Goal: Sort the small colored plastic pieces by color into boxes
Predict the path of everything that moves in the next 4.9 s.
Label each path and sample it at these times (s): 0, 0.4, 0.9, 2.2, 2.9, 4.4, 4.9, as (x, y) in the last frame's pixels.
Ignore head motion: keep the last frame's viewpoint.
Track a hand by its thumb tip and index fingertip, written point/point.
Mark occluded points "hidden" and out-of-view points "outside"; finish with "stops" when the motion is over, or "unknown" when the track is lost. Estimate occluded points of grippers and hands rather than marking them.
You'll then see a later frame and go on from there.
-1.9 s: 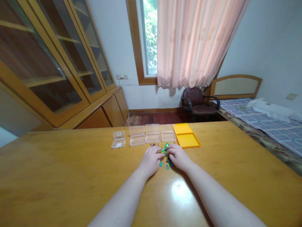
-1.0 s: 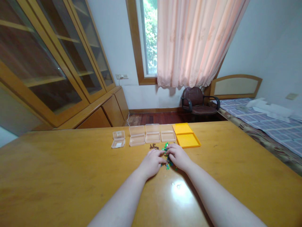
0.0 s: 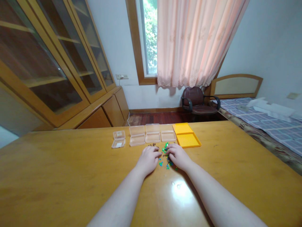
left hand: (157, 157)/(163, 155) (155, 156)/(160, 153) (158, 159)/(166, 155) (164, 161)/(165, 160) (163, 158)/(164, 156) (163, 162)/(168, 162) (159, 159)/(164, 160)
right hand: (170, 154)/(165, 155) (171, 154)/(165, 155) (171, 154)/(165, 155) (167, 160)/(167, 159) (166, 157)/(164, 157) (169, 150)/(170, 157) (167, 156)/(171, 162)

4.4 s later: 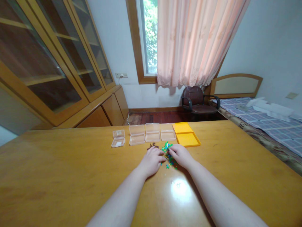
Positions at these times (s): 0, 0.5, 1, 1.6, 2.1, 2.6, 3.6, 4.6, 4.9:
left hand: (162, 161)/(168, 161) (159, 158)/(164, 160) (155, 155)/(161, 152) (161, 161)/(168, 158) (161, 160)/(167, 153) (163, 159)/(168, 155) (163, 161)/(169, 158) (166, 163)/(170, 156) (160, 155)/(161, 155)

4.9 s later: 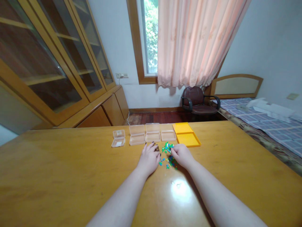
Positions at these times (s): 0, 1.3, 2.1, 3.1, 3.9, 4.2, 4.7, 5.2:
left hand: (160, 155)/(161, 155) (165, 161)/(169, 156) (157, 154)/(160, 150) (154, 152)/(154, 143) (169, 167)/(171, 155) (167, 163)/(167, 152) (167, 163)/(168, 152) (167, 162)/(168, 156)
right hand: (171, 149)/(174, 158) (169, 149)/(165, 148) (171, 147)/(172, 155) (173, 145)/(175, 154) (172, 147)/(173, 154) (172, 147)/(172, 154) (172, 148)/(172, 154) (174, 145)/(175, 152)

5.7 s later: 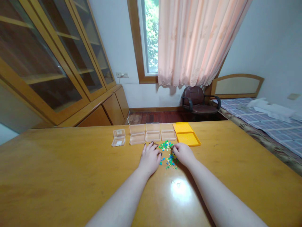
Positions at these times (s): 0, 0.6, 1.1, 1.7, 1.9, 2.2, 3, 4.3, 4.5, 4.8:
left hand: (160, 154)/(161, 154) (158, 152)/(159, 153) (168, 163)/(170, 156) (166, 161)/(168, 152) (167, 161)/(167, 152) (162, 156)/(163, 154) (161, 155)/(163, 153) (168, 162)/(170, 156) (167, 160)/(169, 155) (165, 159)/(167, 152)

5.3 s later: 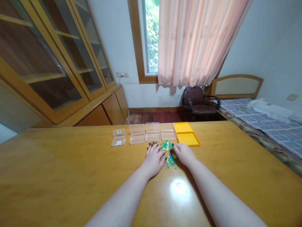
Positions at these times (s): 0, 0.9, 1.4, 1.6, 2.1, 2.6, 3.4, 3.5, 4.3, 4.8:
left hand: (165, 159)/(167, 152) (164, 158)/(165, 153) (166, 161)/(169, 154) (163, 156)/(164, 152) (166, 162)/(165, 152) (167, 164)/(163, 151) (165, 158)/(163, 148) (164, 157)/(163, 150) (173, 171)/(176, 159) (171, 167)/(175, 160)
right hand: (173, 146)/(173, 153) (172, 146)/(174, 154) (173, 146)/(174, 154) (171, 147)/(172, 155) (170, 150)/(173, 157) (170, 147)/(169, 150) (175, 145)/(171, 143) (178, 142)/(175, 145) (177, 142)/(177, 150) (177, 141)/(177, 149)

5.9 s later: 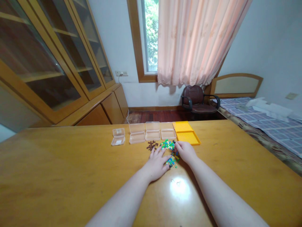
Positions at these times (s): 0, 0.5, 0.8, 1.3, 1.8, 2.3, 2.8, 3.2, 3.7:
left hand: (170, 166)/(172, 156) (168, 162)/(169, 155) (170, 165)/(171, 154) (162, 155)/(159, 147) (174, 170)/(177, 159) (175, 170)/(178, 160) (173, 167)/(178, 163) (172, 166)/(176, 162) (169, 162)/(172, 157)

